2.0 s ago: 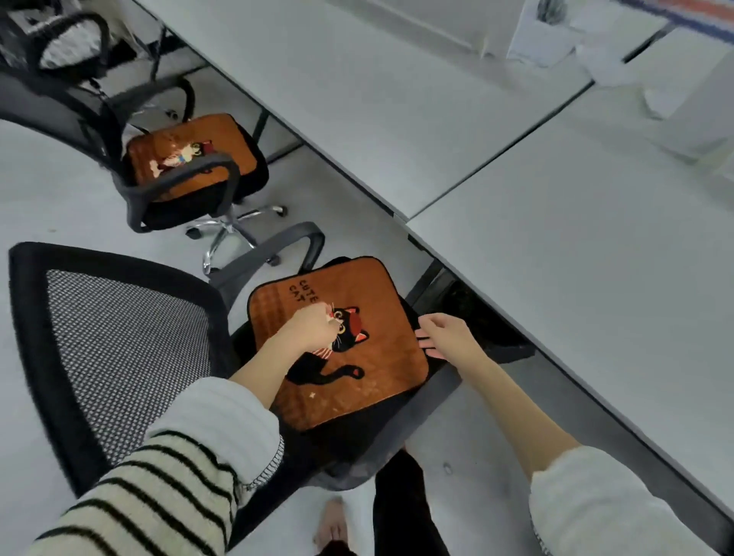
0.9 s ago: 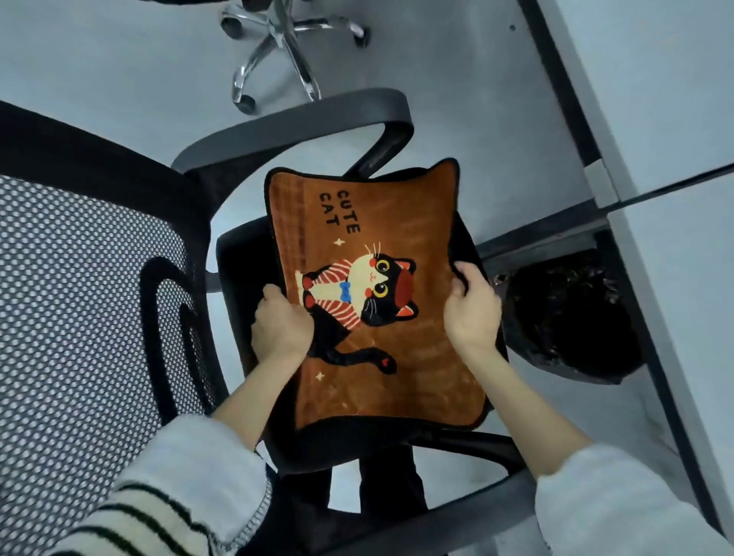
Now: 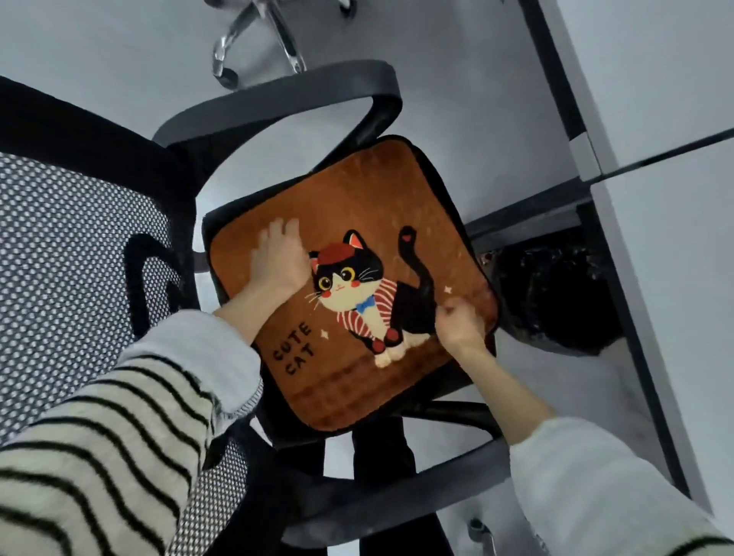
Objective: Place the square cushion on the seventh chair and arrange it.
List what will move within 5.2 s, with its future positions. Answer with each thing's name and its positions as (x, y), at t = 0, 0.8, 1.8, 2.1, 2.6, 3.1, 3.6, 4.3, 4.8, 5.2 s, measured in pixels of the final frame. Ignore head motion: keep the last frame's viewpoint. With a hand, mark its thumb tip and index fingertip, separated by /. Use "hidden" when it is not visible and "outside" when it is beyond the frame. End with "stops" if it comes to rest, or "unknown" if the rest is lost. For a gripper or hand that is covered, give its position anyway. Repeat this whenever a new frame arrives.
square brown cat cushion: (353, 284) (357, 283) (370, 287) (354, 290) (353, 289) (349, 287) (348, 288) (348, 298) stops
left hand: (301, 247)/(293, 215) (278, 212)/(281, 198) (257, 316)/(245, 314) (248, 327)/(226, 322) (262, 327)/(232, 315) (252, 328)/(224, 313) (293, 335)/(255, 311) (343, 369)/(292, 337) (368, 388)/(308, 347) (321, 346)/(314, 331)
right hand: (440, 310)/(437, 311) (458, 336)/(469, 338) (467, 243)/(462, 237) (455, 244)/(451, 230) (463, 246)/(450, 221) (461, 243)/(446, 220) (464, 280)/(469, 253) (462, 358)/(473, 308) (431, 376)/(473, 326) (431, 350)/(452, 316)

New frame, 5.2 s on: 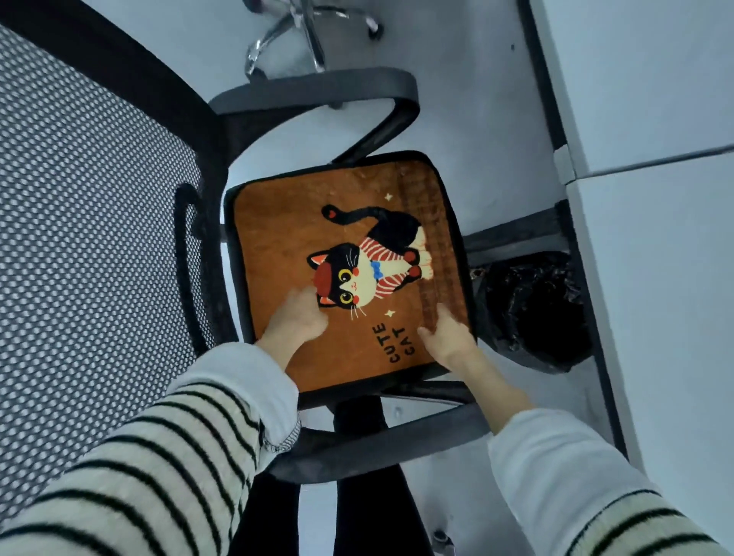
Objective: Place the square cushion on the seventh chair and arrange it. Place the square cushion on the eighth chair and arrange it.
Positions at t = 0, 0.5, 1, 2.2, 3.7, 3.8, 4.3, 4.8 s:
left hand: (324, 313)/(318, 301) (96, 96)/(149, 48) unknown
right hand: (422, 327)/(443, 302) (280, 152)/(311, 183) unknown

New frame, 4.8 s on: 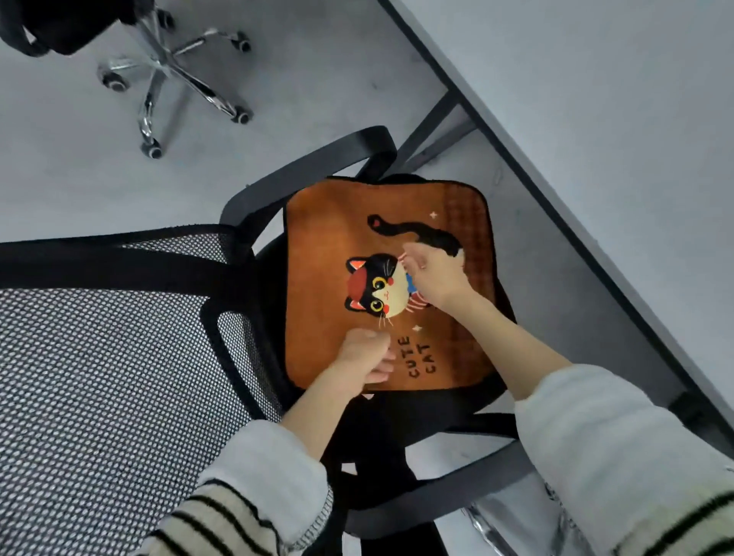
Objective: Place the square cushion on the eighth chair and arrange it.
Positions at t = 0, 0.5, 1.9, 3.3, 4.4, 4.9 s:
square brown cat cushion: (388, 284) (391, 278) (386, 303) (380, 307) stops
left hand: (385, 339)/(390, 343) (301, 289)/(285, 262) (318, 367)/(294, 331) (378, 421)/(331, 354) (327, 294)/(302, 243) (333, 351)/(325, 333)
right hand: (409, 258)/(403, 244) (479, 286)/(504, 279) (507, 330)/(507, 321) (453, 374)/(485, 317) (402, 246)/(405, 197) (391, 341)/(400, 332)

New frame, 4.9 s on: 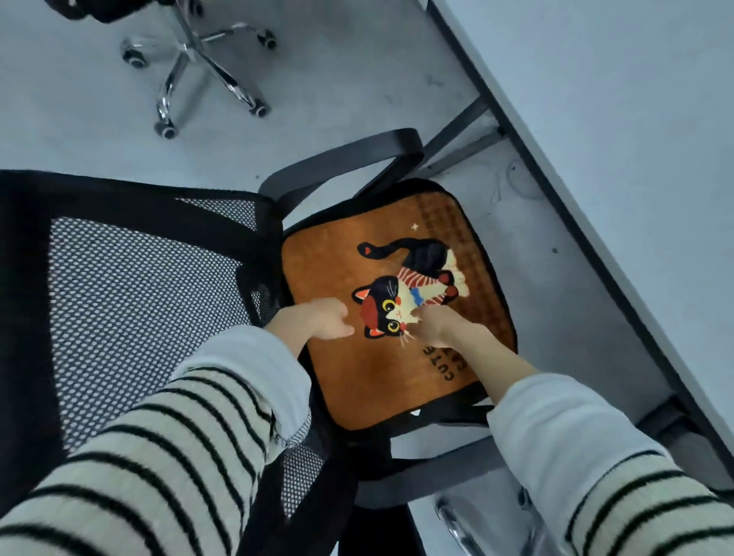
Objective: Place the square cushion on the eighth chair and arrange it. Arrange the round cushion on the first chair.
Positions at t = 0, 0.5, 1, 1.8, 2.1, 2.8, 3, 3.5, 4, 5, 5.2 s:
left hand: (353, 327)/(343, 312) outside/(80, 84) outside outside outside outside outside outside outside outside outside
right hand: (405, 325)/(412, 320) (218, 225)/(249, 196) outside outside outside outside outside outside outside outside outside

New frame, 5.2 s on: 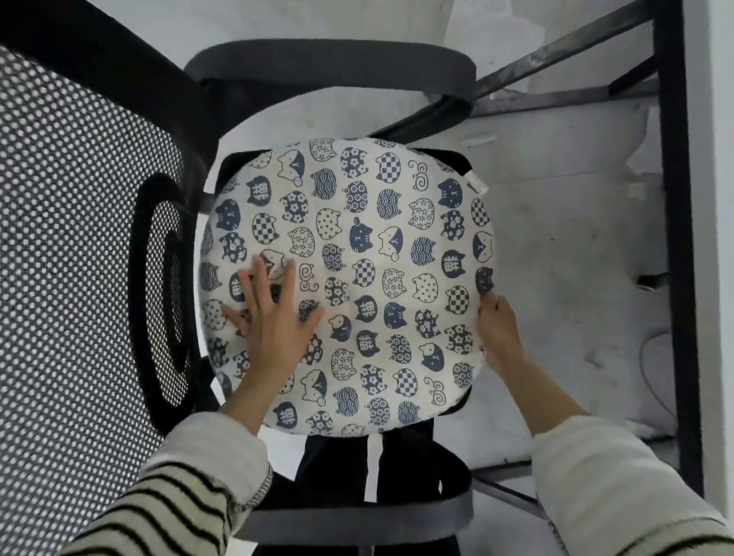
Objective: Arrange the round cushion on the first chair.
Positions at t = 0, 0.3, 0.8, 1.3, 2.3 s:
left hand: (326, 308)/(290, 260) (274, 276)/(212, 251) (260, 266)/(226, 231) (332, 335)/(296, 279) (348, 345)/(336, 306)
right hand: (485, 293)/(473, 301) (485, 317)/(469, 319) (469, 334)/(454, 330) (469, 305)/(450, 299) (460, 345)/(483, 300)

